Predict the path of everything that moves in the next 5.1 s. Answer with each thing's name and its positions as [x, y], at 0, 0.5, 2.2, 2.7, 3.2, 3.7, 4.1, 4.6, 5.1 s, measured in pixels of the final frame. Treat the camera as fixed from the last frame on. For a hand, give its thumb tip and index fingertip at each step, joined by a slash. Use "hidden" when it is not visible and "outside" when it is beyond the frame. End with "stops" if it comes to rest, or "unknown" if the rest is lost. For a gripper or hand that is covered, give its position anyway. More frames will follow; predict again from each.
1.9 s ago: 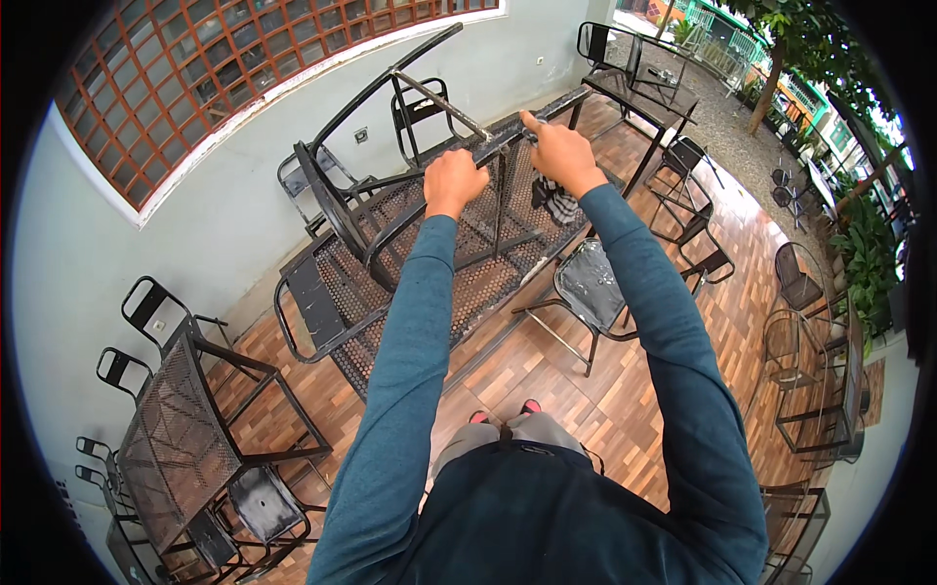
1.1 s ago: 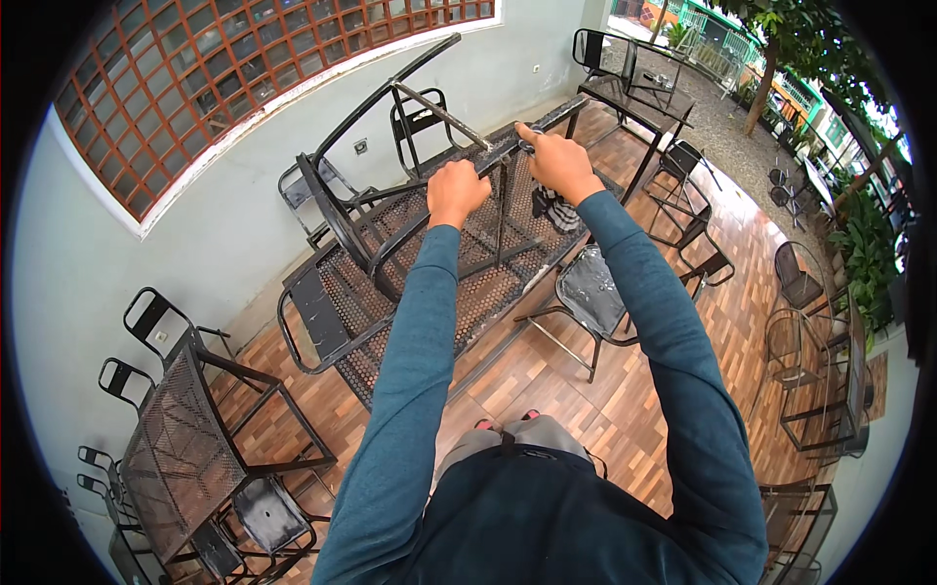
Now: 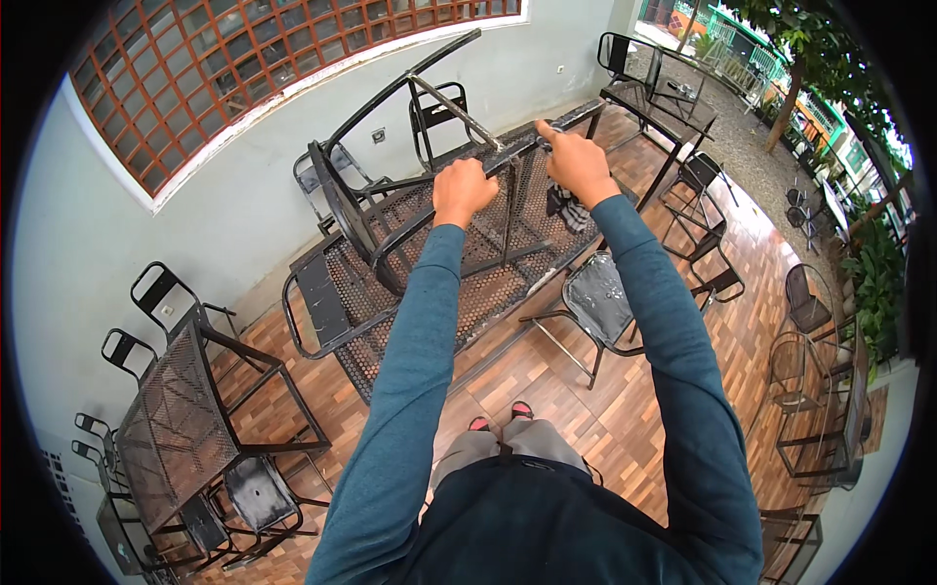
right hand: [557, 152]/[539, 122] [547, 157]/[530, 123] [544, 157]/[532, 124] [552, 152]/[531, 126] [545, 151]/[529, 123] [530, 153]/[528, 123] [536, 137]/[535, 113] [538, 149]/[528, 125] [527, 162]/[514, 141]

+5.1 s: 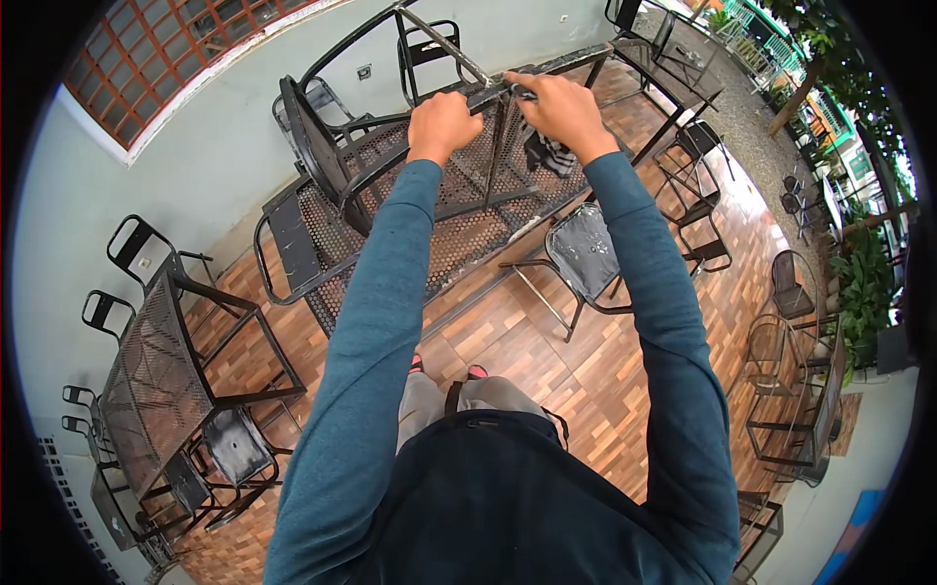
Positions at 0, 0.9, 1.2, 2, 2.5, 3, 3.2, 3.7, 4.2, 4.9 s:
black and white striped cloth: [549, 151] [553, 153] [558, 152] [553, 162] [566, 151] [555, 160] [566, 158] [550, 163] [576, 151] [563, 159]
right hand: [521, 103]/[508, 79] [524, 104]/[509, 77] [531, 99]/[521, 68] [535, 99]/[530, 69] [547, 92]/[541, 61] [542, 95]/[538, 65] [545, 92]/[540, 61] [540, 94]/[529, 66] [549, 93]/[544, 59] [542, 101]/[536, 59]

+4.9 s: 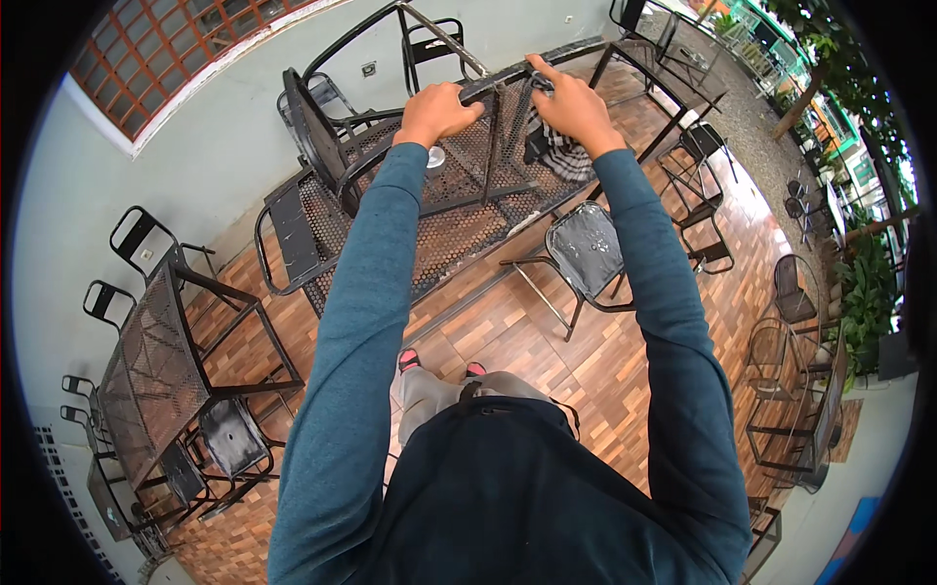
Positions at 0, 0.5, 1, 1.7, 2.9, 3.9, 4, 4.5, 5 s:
black metal chair: [387, 127] [370, 146] [358, 151] [361, 154] stops
black and white striped cloth: [559, 151] [505, 165] [482, 182] [486, 178] [488, 180] [478, 184] [472, 193] [480, 186] [473, 190]
left hand: [475, 110]/[456, 109] [429, 146]/[408, 150] [426, 147]/[414, 146] [431, 147]/[423, 146] [432, 148]/[426, 146] [429, 148]/[424, 147] [430, 148]/[425, 147] [429, 147]/[420, 146] [427, 149]/[414, 147]
right hand: [538, 93]/[533, 52] [488, 111]/[492, 76] [476, 122]/[474, 85] [481, 121]/[479, 85] [487, 116]/[491, 85] [472, 125]/[477, 89] [470, 132]/[475, 95] [465, 125]/[464, 91] [462, 128]/[460, 90]

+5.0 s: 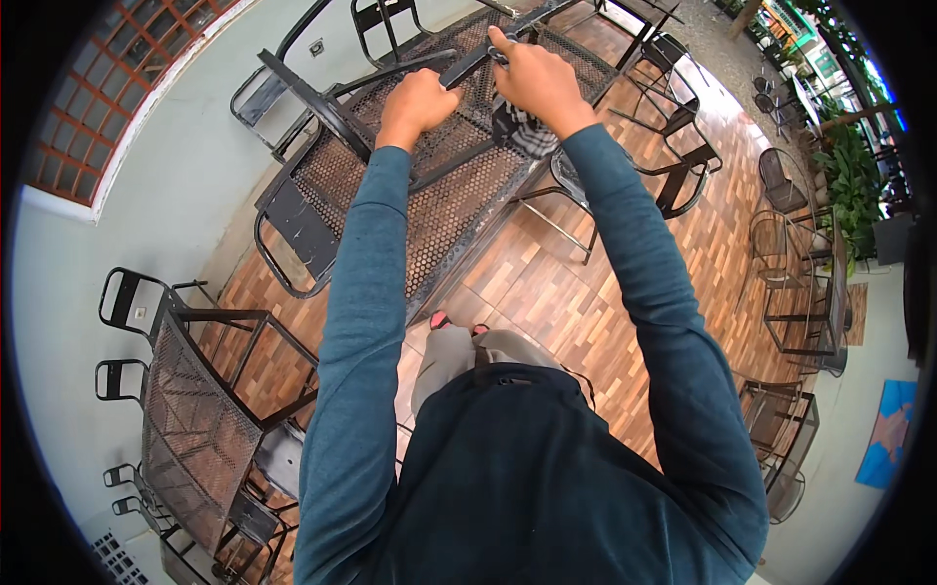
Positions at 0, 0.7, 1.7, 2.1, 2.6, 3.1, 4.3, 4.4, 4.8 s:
black metal chair: [384, 120] [388, 113] [365, 121] stops
black and white striped cloth: [523, 129] [519, 126] [492, 146] [489, 148] [490, 153] [488, 147] [467, 163] [476, 161] [470, 167]
left hand: [459, 95]/[438, 96] [457, 91]/[433, 93] [454, 103]/[444, 96] [468, 102]/[452, 94] [462, 78]/[450, 95] [452, 70]/[452, 95] stops
right hand: [498, 67]/[489, 30] [492, 69]/[477, 31] [490, 82]/[484, 40] [484, 84]/[481, 43] [487, 87]/[483, 48] [488, 89]/[483, 46] [470, 99]/[466, 56] stops

